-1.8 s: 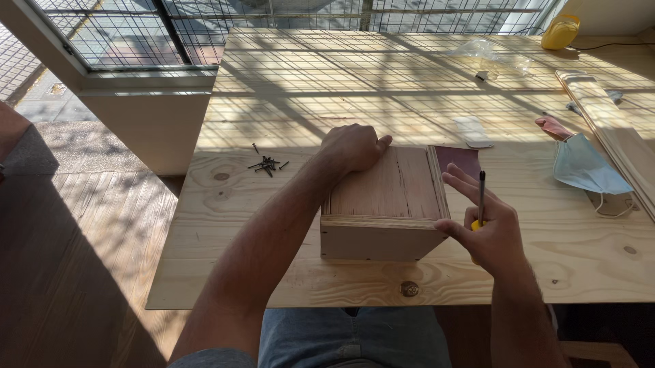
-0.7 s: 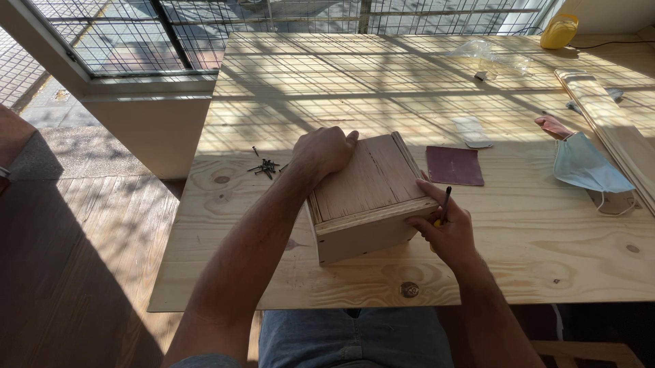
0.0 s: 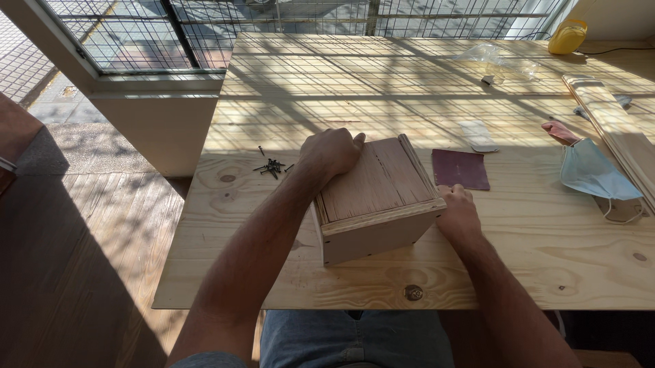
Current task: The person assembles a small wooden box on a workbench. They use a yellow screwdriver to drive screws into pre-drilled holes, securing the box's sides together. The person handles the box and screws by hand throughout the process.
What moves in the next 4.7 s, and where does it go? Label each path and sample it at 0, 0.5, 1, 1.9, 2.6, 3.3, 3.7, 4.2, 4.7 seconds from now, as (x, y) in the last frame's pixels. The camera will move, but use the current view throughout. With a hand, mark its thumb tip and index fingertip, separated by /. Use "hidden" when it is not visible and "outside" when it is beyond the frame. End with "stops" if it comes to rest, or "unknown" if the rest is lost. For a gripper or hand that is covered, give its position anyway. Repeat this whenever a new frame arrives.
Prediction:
small plywood box: (376, 199) (329, 207) (230, 224) (231, 226) (349, 206) (359, 205) stops
black screw: hidden hidden hidden (301, 181) (405, 230) (379, 239) (375, 235) stops
left hand: (361, 137)/(347, 153) (315, 142)/(302, 165) (206, 157)/(202, 185) (204, 159)/(202, 184) (324, 136)/(313, 161) (339, 140)/(320, 159) stops
right hand: (433, 203)/(443, 198) (392, 197)/(372, 192) (296, 183)/(291, 176) (301, 177)/(305, 179) (407, 216)/(408, 214) (382, 252)/(384, 241) (376, 246)/(379, 235) (374, 238)/(378, 241) (378, 240)/(377, 247)

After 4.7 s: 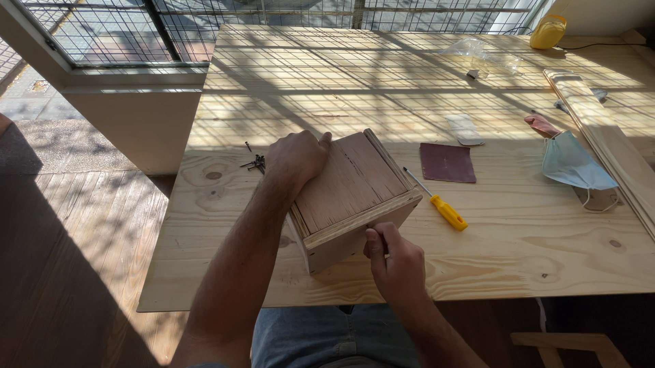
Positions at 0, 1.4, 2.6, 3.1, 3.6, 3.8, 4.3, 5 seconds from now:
yellow-handled screwdriver: (436, 200) (446, 209) (427, 293) (424, 293) (433, 291) (423, 295) (418, 291) (417, 291)
right hand: (372, 234)/(371, 241) (451, 221)/(458, 214) (434, 317)/(438, 291) (432, 322)/(438, 288) (441, 324)/(458, 305) (447, 325)/(448, 288) (435, 315)/(428, 291) (418, 316)/(426, 295)

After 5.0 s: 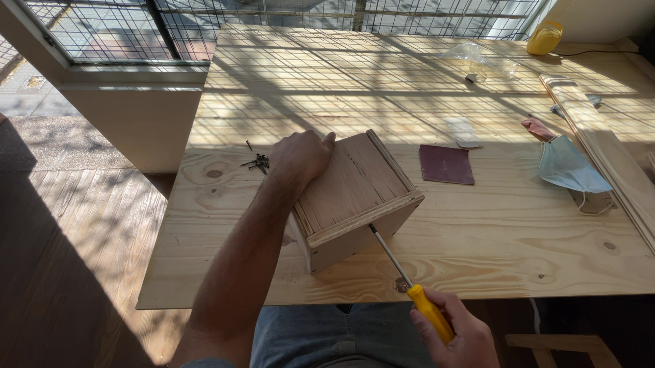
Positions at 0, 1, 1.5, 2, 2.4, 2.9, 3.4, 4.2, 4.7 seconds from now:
small plywood box: (353, 199) (353, 199) (353, 199) (354, 201) (363, 208) (374, 222) (375, 227) stops
yellow-handled screwdriver: (414, 291) (410, 294) (411, 291) (407, 293) (403, 319) (436, 337) (431, 341) stops
black screw: (372, 227) (370, 226) (370, 226) (371, 228) (384, 253) (395, 276) (400, 283) stops
left hand: (333, 134)/(315, 152) (333, 134)/(314, 153) (332, 134)/(314, 152) (332, 135)/(313, 155) (346, 142)/(325, 169) (365, 159)/(338, 193) (369, 165)/(344, 194) stops
right hand: (415, 316)/(424, 296) (425, 284)/(390, 284) (419, 304)/(411, 292) (404, 309)/(412, 299) (405, 326)/(405, 331) (448, 339)/(430, 329) (439, 347)/(423, 341) (429, 350)/(411, 341) (416, 354)/(426, 350)

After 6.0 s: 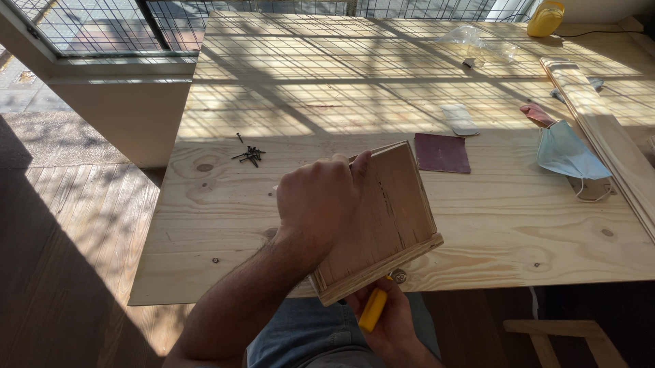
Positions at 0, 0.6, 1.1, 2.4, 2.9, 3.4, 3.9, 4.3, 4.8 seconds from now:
small plywood box: (364, 220) (338, 203) (339, 216) (339, 218) (340, 220) (353, 198) (355, 185) stops
yellow-handled screwdriver: (381, 290) (358, 272) (403, 276) (414, 268) (420, 262) (404, 274) (459, 232) (448, 216) (447, 218)
left hand: (369, 158)/(338, 187) (361, 191)/(322, 207) (363, 240)/(326, 248) (362, 277)/(330, 250) (301, 297)/(272, 251) (286, 226)/(291, 219) (254, 150)/(259, 136) (259, 148)/(258, 145) (247, 140)/(246, 139)
right hand: (376, 278)/(370, 269) (374, 249)/(367, 244) (388, 273)/(387, 283) (383, 275)/(396, 271) (407, 263)/(405, 253) (387, 270)/(389, 261) (451, 240)/(468, 215) (446, 225)/(451, 205) (446, 225)/(463, 205)

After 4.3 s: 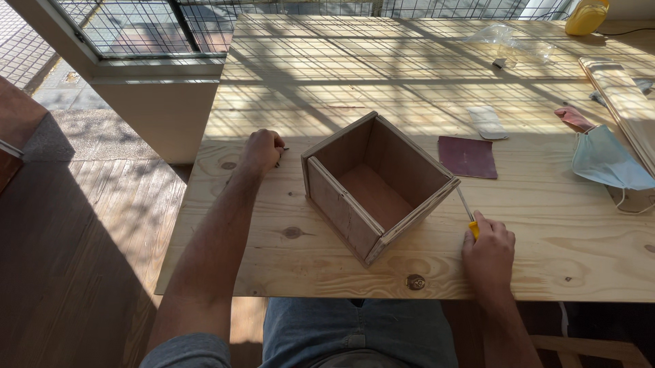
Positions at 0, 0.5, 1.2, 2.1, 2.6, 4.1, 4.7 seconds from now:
yellow-handled screwdriver: (474, 225) (473, 227) (473, 227) (473, 227) (473, 227) (473, 227) (474, 315)
black screw: hidden (266, 143) (383, 301) (392, 252) stops
left hand: (283, 149)/(283, 146) (272, 141)/(272, 140) (381, 304)/(378, 298) (394, 268)/(408, 223) (395, 258)/(404, 227) (394, 251)/(404, 242) (395, 249)/(404, 242)
right hand: (471, 233)/(477, 213) (471, 233)/(490, 213) (388, 313)/(391, 308) (399, 268)/(404, 265) (395, 265)/(402, 263) (470, 239)/(484, 231) (484, 335)/(490, 313)

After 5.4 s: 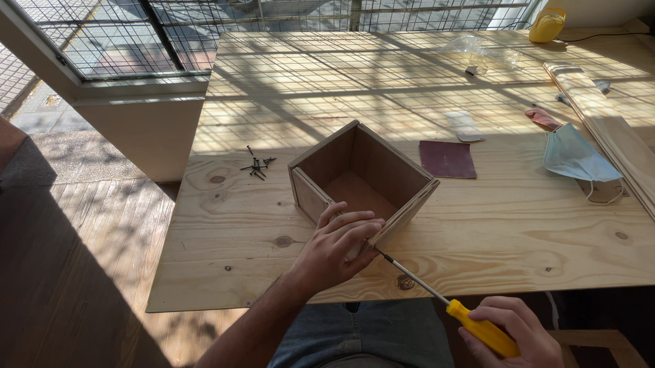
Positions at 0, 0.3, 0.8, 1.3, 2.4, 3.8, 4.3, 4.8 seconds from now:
yellow-handled screwdriver: (454, 308) (450, 307) (448, 312) (448, 312) (442, 313) (441, 313) (444, 309) (453, 306)
right hand: (458, 328)/(471, 314) (474, 316)/(453, 302) (471, 317)/(444, 312) (463, 315)/(436, 321) (453, 326)/(439, 307) (438, 349)/(439, 304) (444, 331)/(452, 285) (456, 319)/(459, 299)

